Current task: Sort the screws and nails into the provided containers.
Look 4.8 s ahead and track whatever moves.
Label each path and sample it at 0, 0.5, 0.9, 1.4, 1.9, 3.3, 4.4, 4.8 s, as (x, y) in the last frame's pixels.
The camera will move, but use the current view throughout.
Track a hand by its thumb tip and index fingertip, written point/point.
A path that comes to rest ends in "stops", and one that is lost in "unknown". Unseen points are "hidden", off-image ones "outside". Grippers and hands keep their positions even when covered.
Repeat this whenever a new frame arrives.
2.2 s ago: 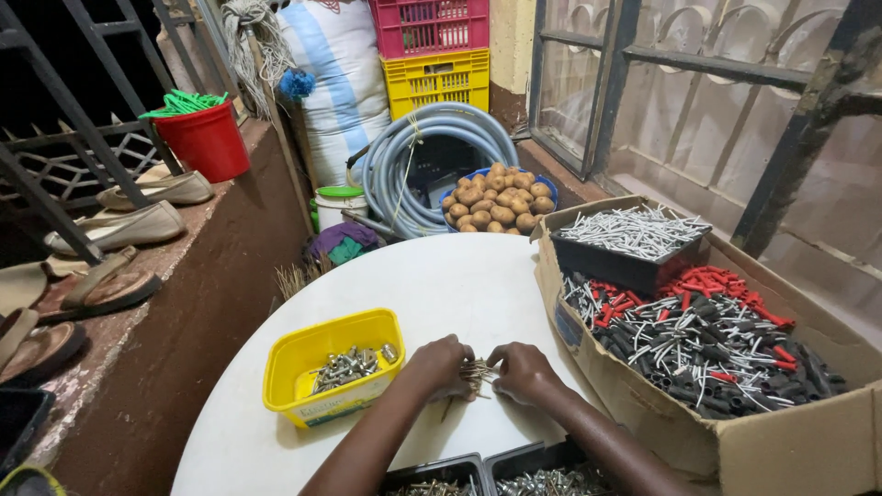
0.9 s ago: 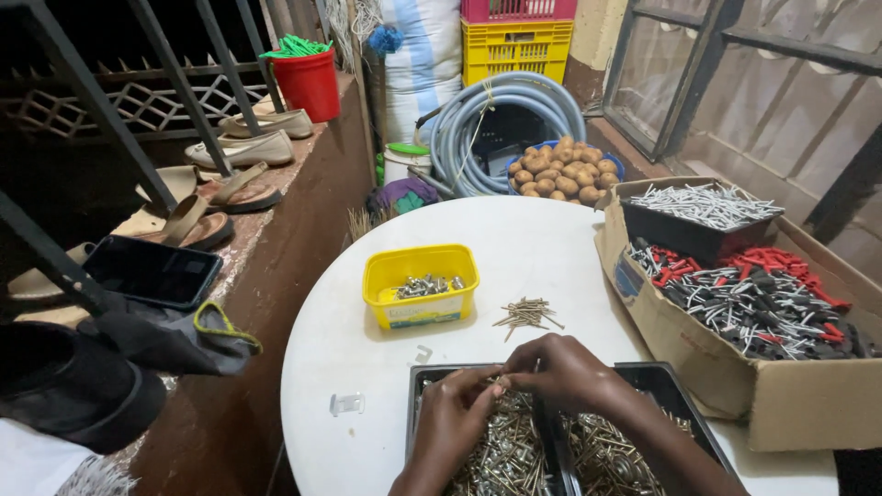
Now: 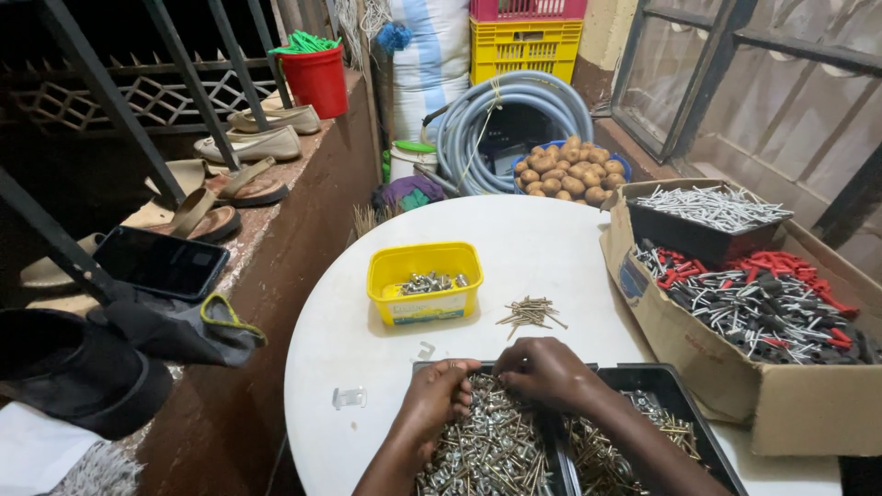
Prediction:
left hand: (464, 369)/(480, 367) (492, 385)/(488, 381) (479, 363)/(478, 368) (452, 350)/(449, 357) (465, 353)/(462, 363) (452, 351)/(457, 356) (449, 350)/(458, 354) (462, 349)/(476, 349)
right hand: (504, 378)/(491, 374) (512, 379)/(506, 363) (519, 359)/(511, 350) (519, 403)/(518, 402) (511, 331)/(505, 360) (510, 418)/(502, 410) (515, 415)/(504, 411) (493, 370)/(487, 356)

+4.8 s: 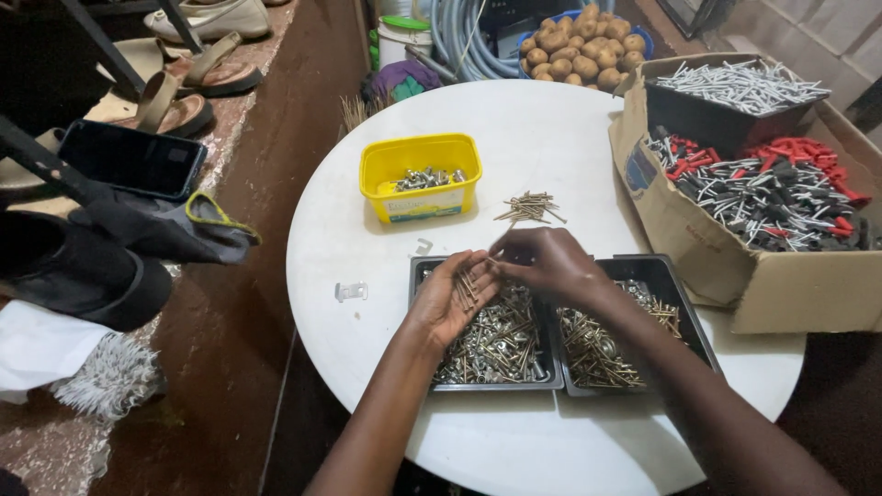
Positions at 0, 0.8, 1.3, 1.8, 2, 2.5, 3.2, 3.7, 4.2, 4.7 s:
handful of long brass screws: (466, 288) (452, 291) (468, 283) hidden hidden hidden (458, 290) (457, 275) (464, 248) hidden
left hand: (466, 254)/(481, 255) (459, 265)/(465, 253) (456, 251)/(476, 254) (461, 259)/(462, 268) (462, 297)/(443, 306) (462, 309)/(449, 315) (442, 260)/(470, 256) (441, 252)/(462, 242) (413, 239)/(452, 225) (441, 212)/(448, 225)
right hand: (499, 276)/(493, 262) (510, 322)/(523, 317) (489, 271)/(490, 258) (512, 328)/(502, 316) (518, 303)/(513, 293) (492, 318)/(501, 314) (502, 260)/(492, 247) (471, 275)/(467, 250) (449, 269)/(457, 256) (490, 220)/(485, 216)

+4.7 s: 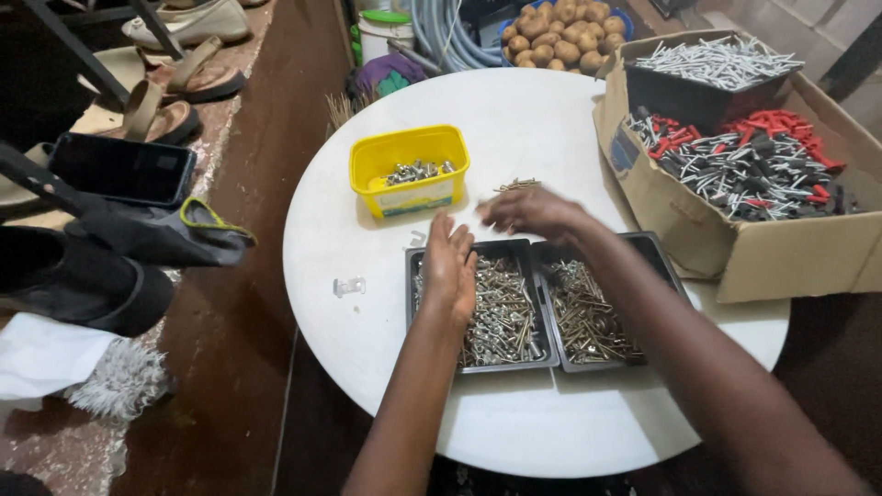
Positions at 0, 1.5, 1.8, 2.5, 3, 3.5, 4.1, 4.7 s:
handful of long brass screws: hidden hidden hidden hidden hidden hidden (419, 279) (444, 275)
left hand: (440, 211)/(447, 223) (436, 252)/(437, 245) (442, 253)/(440, 241) (439, 253)/(435, 245) (406, 240)/(413, 232) (436, 302)/(432, 295) (417, 256)/(427, 250) (430, 242)/(445, 246)
right hand: (489, 215)/(483, 211) (507, 298)/(503, 287) (505, 285)/(498, 275) (483, 267)/(479, 256) (440, 296)/(447, 286) (438, 284)/(457, 275) (452, 282)/(458, 270) (436, 263)/(431, 229)

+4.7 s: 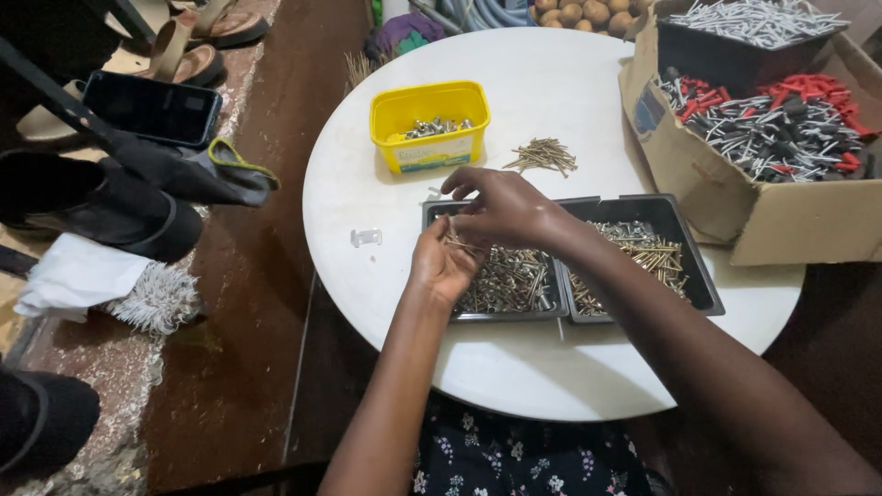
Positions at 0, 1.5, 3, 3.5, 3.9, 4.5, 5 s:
left hand: (447, 211)/(462, 216) (443, 213)/(467, 208) (450, 213)/(476, 210) (439, 218)/(470, 211) (424, 217)/(457, 207) (434, 222)/(464, 213) (437, 221)/(456, 226)
right hand: (453, 231)/(449, 195) (527, 292)/(522, 272) (500, 216)/(497, 206) (482, 229)/(481, 211) (505, 273)/(508, 264) (472, 233)/(471, 218) (515, 228)/(504, 221)

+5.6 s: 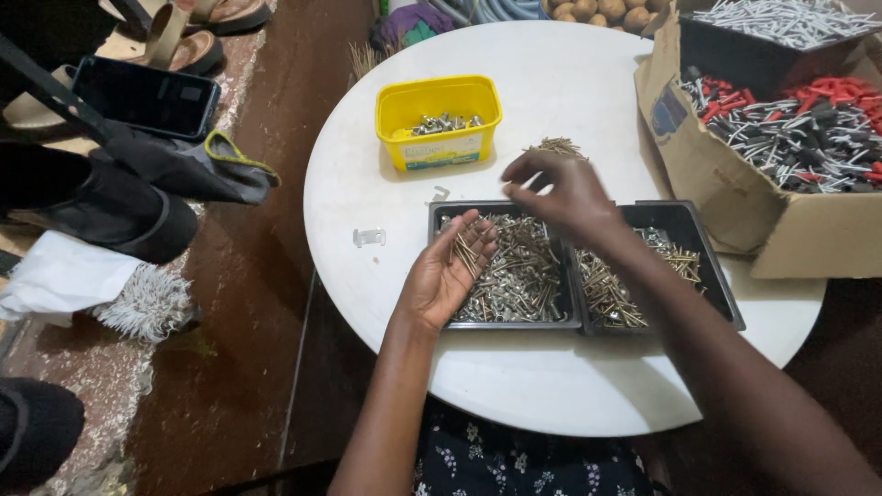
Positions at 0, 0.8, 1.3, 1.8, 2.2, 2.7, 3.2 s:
left hand: (454, 224)/(474, 215) (433, 225)/(456, 209) (454, 229)/(463, 205) (438, 215)/(474, 213) (443, 220)/(468, 216) (428, 215)/(462, 211) (441, 218)/(465, 210)
right hand: (502, 204)/(506, 187) (483, 256)/(501, 249) (501, 250)/(502, 231) (480, 206)/(480, 192) (535, 238)/(534, 227) (528, 263)/(525, 255) (481, 240)/(487, 228)

